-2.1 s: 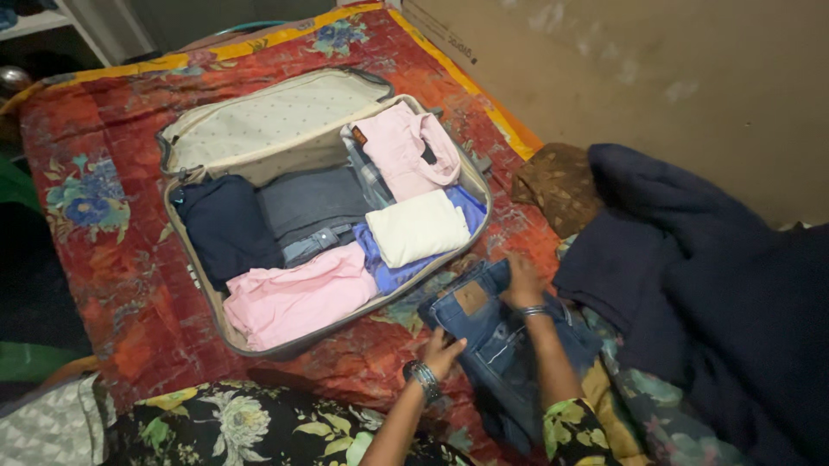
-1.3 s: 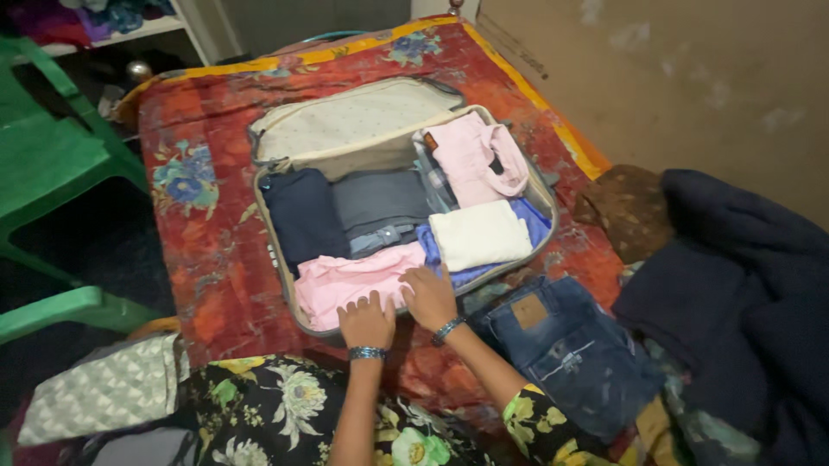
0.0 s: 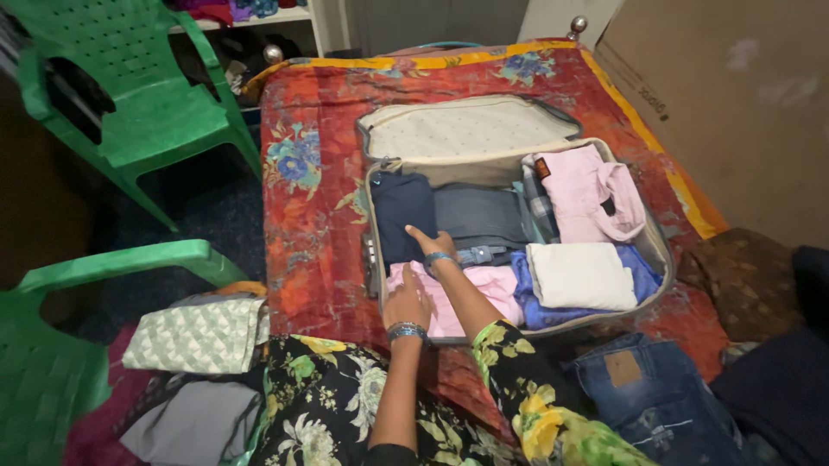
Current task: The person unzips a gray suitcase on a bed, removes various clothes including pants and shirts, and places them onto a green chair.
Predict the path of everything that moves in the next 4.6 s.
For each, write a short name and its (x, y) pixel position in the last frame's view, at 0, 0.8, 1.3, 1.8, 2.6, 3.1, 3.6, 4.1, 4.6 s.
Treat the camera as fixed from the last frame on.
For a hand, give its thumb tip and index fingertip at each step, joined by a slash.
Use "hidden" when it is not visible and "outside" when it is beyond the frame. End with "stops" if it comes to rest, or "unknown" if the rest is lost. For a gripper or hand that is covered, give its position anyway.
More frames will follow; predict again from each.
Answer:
folded navy garment: (403, 214) (432, 221) (416, 237) (401, 248) (373, 253) (308, 295) (243, 346) (201, 340) (210, 352)
left hand: (424, 293)/(405, 263) (419, 287)/(391, 261) (398, 274)/(373, 255) (419, 282)/(372, 259) (385, 280)/(359, 268) (325, 318)/(300, 309) (257, 360)/(239, 360) (233, 339)/(187, 375) (306, 314)/(270, 299)
right hand: (407, 229)/(439, 233) (469, 232)/(451, 235) (451, 251)/(439, 250) (436, 272)/(428, 258) (406, 265)/(406, 244) (344, 293)/(346, 262) (279, 329)/(272, 303) (241, 313)/(242, 273) (295, 307)/(285, 282)

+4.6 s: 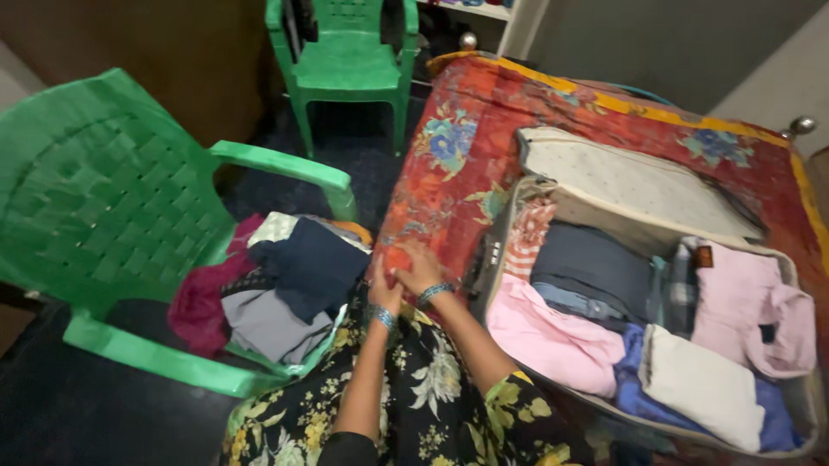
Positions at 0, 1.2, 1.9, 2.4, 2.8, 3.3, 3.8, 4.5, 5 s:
folded pink trousers: (553, 338) (553, 338) (558, 348) (556, 348) (559, 348) (561, 347) (573, 331) (588, 300) (516, 280)
left hand: (400, 282)/(377, 254) (526, 345)/(536, 311) (516, 324)/(528, 327) (515, 320)/(523, 318) (512, 324)/(524, 312) (521, 317)/(523, 300) (537, 311)/(519, 280) (545, 324)/(530, 284) (494, 293)/(499, 285)
right hand: (396, 271)/(399, 246) (556, 313)/(566, 280) (555, 313)/(568, 283) (537, 342)/(543, 309) (545, 393)/(537, 350) (536, 380)/(529, 345) (576, 346)/(578, 328) (596, 313)/(604, 305) (516, 314)/(510, 288)

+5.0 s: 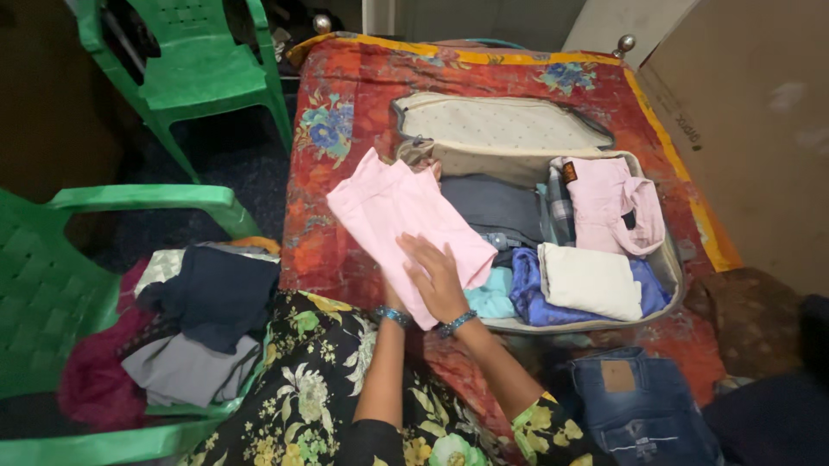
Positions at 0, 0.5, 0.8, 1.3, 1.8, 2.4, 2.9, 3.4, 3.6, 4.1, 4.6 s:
folded pink trousers: (407, 233) (338, 244) (287, 256) (266, 276) (212, 251) (203, 288) stops
turquoise garment: (492, 295) (492, 295) (492, 295) (492, 295) (492, 295) (492, 295) (492, 295) (467, 284) (465, 286) (457, 286) (448, 287)
left hand: (403, 254)/(408, 245) (339, 260)/(354, 248) (272, 266)/(297, 246) (208, 313)/(217, 299) (223, 286)/(165, 275) (355, 271)/(336, 236) (427, 285)/(415, 245) (415, 284)/(414, 271) (416, 286)/(420, 278) (415, 282)/(420, 280) (416, 287)/(422, 286)
right hand: (410, 262)/(400, 241) (381, 272)/(406, 230) (343, 270)/(364, 220) (303, 285)/(297, 259) (258, 238)/(262, 196) (354, 243)/(348, 218) (443, 252)/(443, 215) (422, 279)/(415, 250) (421, 289)/(415, 244) (423, 291)/(430, 263) (436, 298)/(436, 276)

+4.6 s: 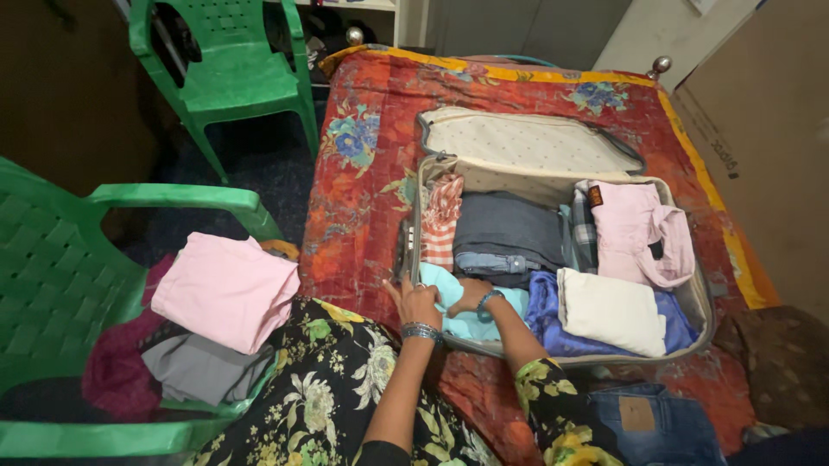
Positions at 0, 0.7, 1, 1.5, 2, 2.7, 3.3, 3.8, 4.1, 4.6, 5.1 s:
turquoise garment: (464, 308) (463, 267) (479, 254) (468, 255) (422, 273) (250, 289) (186, 275) (192, 286) (190, 283) (198, 275) (205, 260)
left hand: (431, 306)/(437, 305) (431, 291)/(434, 286) (463, 296)/(430, 269) (471, 298)/(417, 256) (423, 291)/(402, 259) (249, 310)/(273, 288) (232, 290)/(205, 294) (268, 309)/(240, 289) (192, 307)/(158, 329) (233, 290)/(232, 299) (240, 270)/(213, 283)
right hand: (451, 317)/(452, 295) (466, 270)/(483, 253) (495, 257)/(504, 245) (484, 262)/(493, 238) (462, 283)/(463, 229) (310, 303)/(293, 235) (261, 263)/(236, 230) (280, 317)/(257, 287) (282, 313)/(263, 280) (255, 294)/(260, 249) (276, 295)/(267, 254)

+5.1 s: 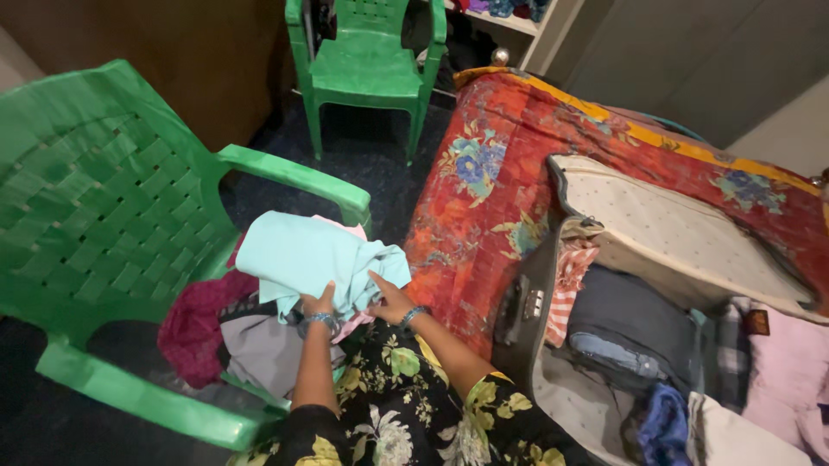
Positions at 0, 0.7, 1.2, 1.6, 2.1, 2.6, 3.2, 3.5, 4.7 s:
turquoise garment: (319, 263) (311, 270) (335, 253) (335, 256) (325, 246) (306, 245) stops
folded white cloth: (736, 436) (736, 436) (736, 436) (736, 436) (736, 436) (736, 436) (736, 436) (736, 436) (693, 426)
left hand: (337, 274)/(305, 277) (330, 295)/(307, 276) (333, 278)/(335, 258) (340, 290)/(317, 263) (381, 306)/(358, 277) (515, 331)/(521, 303) (582, 423)/(585, 389) (591, 433)/(591, 403) (626, 423)/(603, 387)
right hand: (365, 312)/(369, 267) (374, 332)/(377, 285) (365, 302)/(350, 275) (367, 313)/(352, 282) (383, 310)/(373, 288) (522, 339)/(522, 307) (599, 402)/(603, 372) (677, 444)/(733, 426) (666, 432)/(700, 414)

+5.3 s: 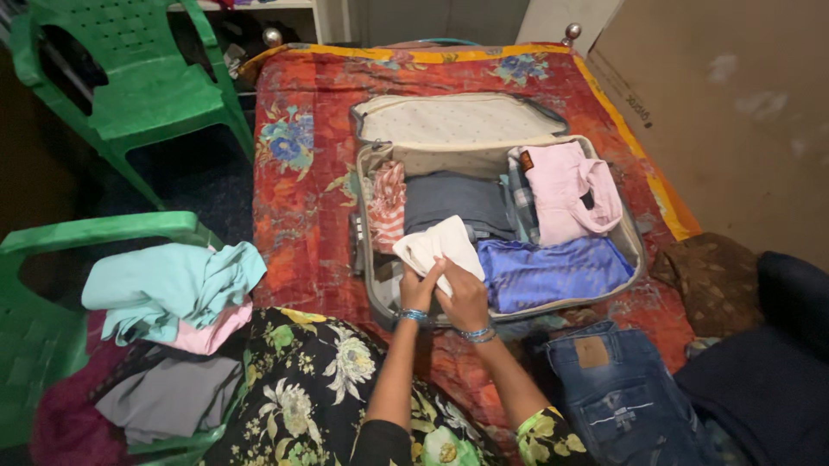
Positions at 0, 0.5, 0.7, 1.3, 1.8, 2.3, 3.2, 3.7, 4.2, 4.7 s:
folded white cloth: (439, 251) (425, 242) (386, 230) (240, 277) (157, 268) (164, 278) (165, 288) stops
left hand: (439, 263)/(416, 247) (416, 266)/(395, 247) (386, 265)/(361, 250) (250, 300)/(202, 303) (205, 290)/(149, 279) (225, 311)/(204, 289) (427, 283)/(427, 251) (508, 286)/(485, 267) (512, 276)/(494, 269) (488, 281)/(484, 269)
right hand: (439, 286)/(439, 257) (428, 284)/(437, 259) (408, 275)/(421, 242) (276, 290)/(268, 261) (212, 283)/(186, 271) (242, 311)/(210, 294) (433, 288)/(430, 258) (501, 289)/(515, 263) (531, 272)/(527, 268) (534, 277)/(535, 268)

